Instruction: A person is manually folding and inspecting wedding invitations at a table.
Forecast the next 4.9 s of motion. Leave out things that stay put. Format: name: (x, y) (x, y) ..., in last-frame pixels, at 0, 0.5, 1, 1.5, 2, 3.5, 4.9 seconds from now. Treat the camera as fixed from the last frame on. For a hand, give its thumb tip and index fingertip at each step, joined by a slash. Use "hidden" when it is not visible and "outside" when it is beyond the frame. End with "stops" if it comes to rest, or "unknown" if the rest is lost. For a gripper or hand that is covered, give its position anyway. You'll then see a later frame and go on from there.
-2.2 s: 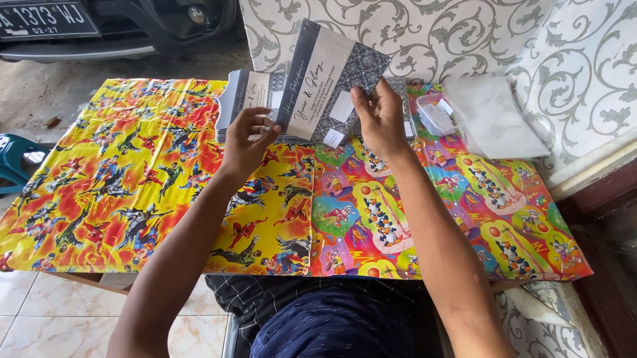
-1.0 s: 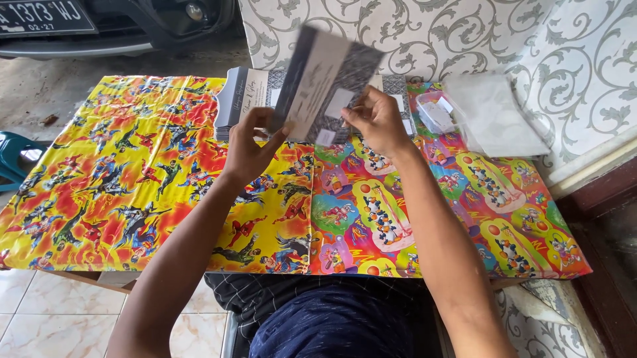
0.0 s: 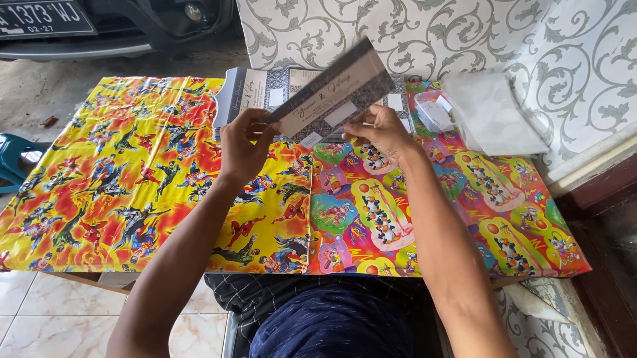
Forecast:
folded invitation in clear plastic sleeve: (331, 96) (312, 71) (299, 75) (282, 80) (383, 52) (367, 102) (367, 90)
navy and cream invitation with scalloped flap: (281, 93) (281, 93) (281, 93) (281, 93) (281, 93) (281, 93) (261, 109)
left hand: (275, 127)/(275, 115) (275, 123)/(269, 112) (270, 119)/(264, 110) (274, 124)/(272, 117) (268, 120)/(268, 113) (272, 131)/(273, 119) (276, 145)/(281, 126)
right hand: (343, 126)/(349, 122) (312, 126)/(325, 126) (320, 129)/(326, 117) (328, 117)/(328, 116) (413, 85)/(414, 73) (374, 133)/(370, 119) (324, 136)/(319, 136)

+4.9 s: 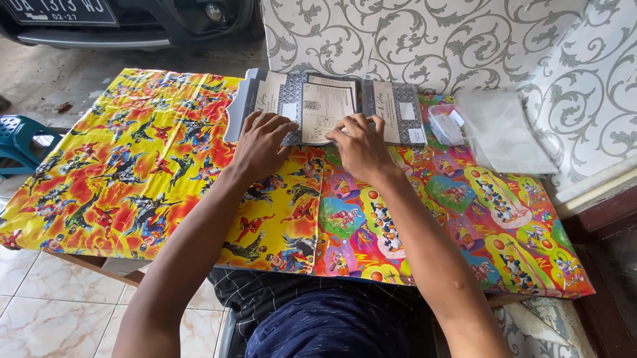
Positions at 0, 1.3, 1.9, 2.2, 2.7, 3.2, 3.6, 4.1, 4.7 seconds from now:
navy and cream invitation with scalloped flap: (297, 106) (337, 107) (353, 116) (348, 137) (332, 104) (327, 98) (327, 105) (326, 108) (322, 110)
left hand: (290, 145)/(297, 128) (280, 127)/(279, 94) (279, 112)/(272, 83) (282, 117)/(287, 110) (281, 121)/(284, 117) (279, 121)/(278, 110) (276, 123)/(277, 108) (277, 125)/(276, 108) (272, 119)/(266, 103)
right hand: (338, 141)/(333, 140) (404, 88)/(393, 85) (394, 96)/(386, 91) (377, 114)/(373, 108) (374, 110)/(375, 108) (378, 108)/(382, 92) (384, 123)/(369, 109) (380, 133)/(367, 117) (376, 133)/(365, 121)

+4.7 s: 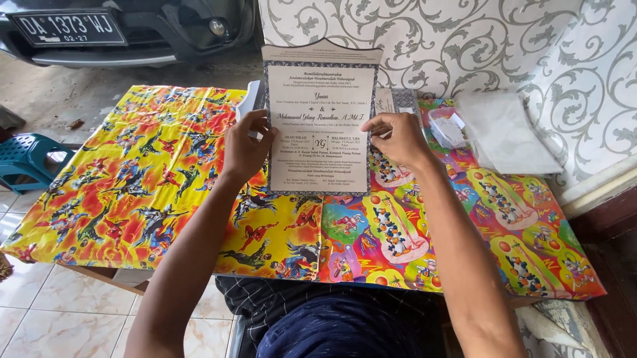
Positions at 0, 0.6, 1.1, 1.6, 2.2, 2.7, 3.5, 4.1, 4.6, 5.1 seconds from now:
navy and cream invitation with scalloped flap: (320, 119) (337, 146) (332, 132) (331, 130) (332, 136) (331, 147) stops
left hand: (273, 129)/(266, 114) (289, 149)/(288, 140) (291, 157)/(290, 152) (294, 167)/(296, 154) (293, 161)/(292, 147) (293, 158)/(281, 146) (303, 176)/(300, 155) (306, 179)/(301, 158) stops
right hand: (375, 140)/(364, 129) (391, 149)/(377, 144) (375, 153)/(375, 159) (375, 151)/(388, 166) (375, 154)/(384, 128) (379, 158)/(383, 126) (380, 159)/(376, 142) (340, 168)/(353, 177) (302, 195)/(328, 190) (301, 198)/(330, 191)

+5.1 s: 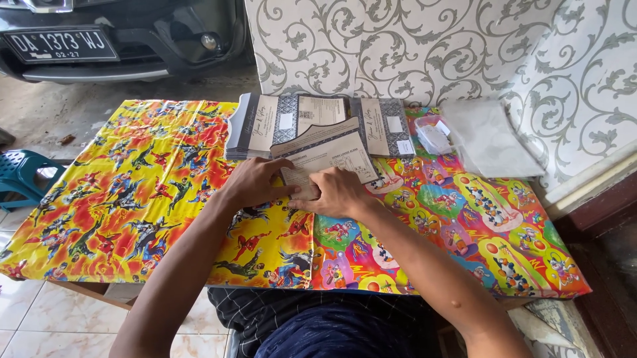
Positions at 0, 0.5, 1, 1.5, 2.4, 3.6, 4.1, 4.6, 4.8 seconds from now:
right hand: (293, 206)/(321, 199) (291, 205)/(320, 201) (294, 206)/(320, 201) (304, 203)/(322, 196) (340, 189)/(357, 181) (356, 171)/(368, 173) (298, 202)/(322, 204) (290, 200)/(319, 204) (290, 201)/(318, 203)

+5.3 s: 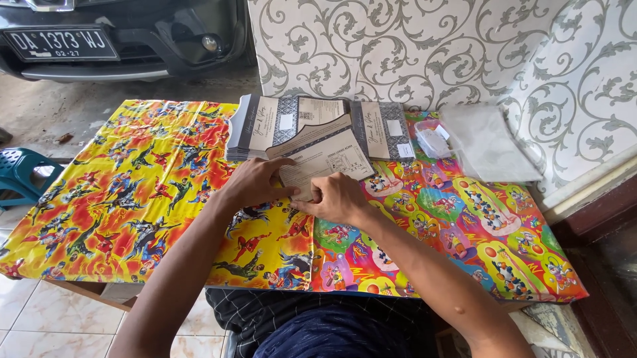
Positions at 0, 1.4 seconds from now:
right hand: (292, 202)/(321, 204) (334, 190)/(354, 185)

